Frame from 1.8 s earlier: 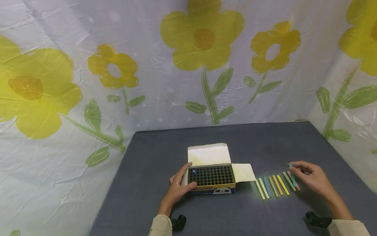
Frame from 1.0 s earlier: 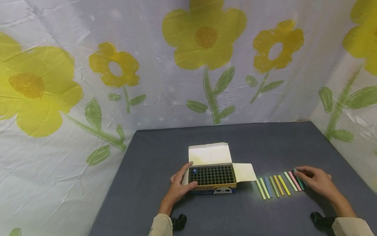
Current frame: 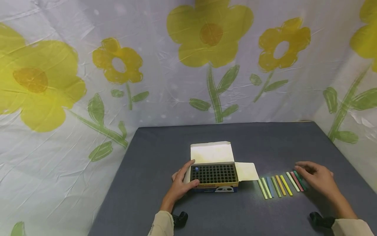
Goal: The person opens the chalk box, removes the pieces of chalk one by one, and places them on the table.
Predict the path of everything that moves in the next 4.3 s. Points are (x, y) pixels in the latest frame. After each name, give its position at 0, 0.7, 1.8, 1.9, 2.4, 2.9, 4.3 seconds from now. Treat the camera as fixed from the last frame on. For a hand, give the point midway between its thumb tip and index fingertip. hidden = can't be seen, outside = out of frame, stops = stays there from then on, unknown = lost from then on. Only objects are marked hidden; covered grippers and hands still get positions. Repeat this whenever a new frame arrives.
right hand: (290, 165) (257, 156) (217, 160) (213, 161) (201, 167) (194, 168) (193, 169)

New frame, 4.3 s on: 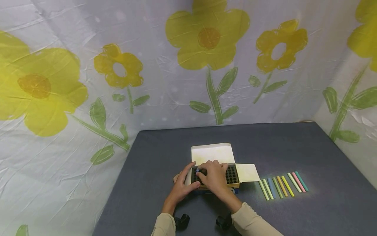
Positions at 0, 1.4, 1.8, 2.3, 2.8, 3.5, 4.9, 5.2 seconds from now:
deep blue chalk stick: (197, 172) (200, 164) (207, 168) (218, 171) (226, 174) (241, 176) (282, 178) (295, 177)
right hand: (194, 170) (197, 160) (204, 160) (213, 161) (220, 165) (235, 166) (275, 167) (287, 166)

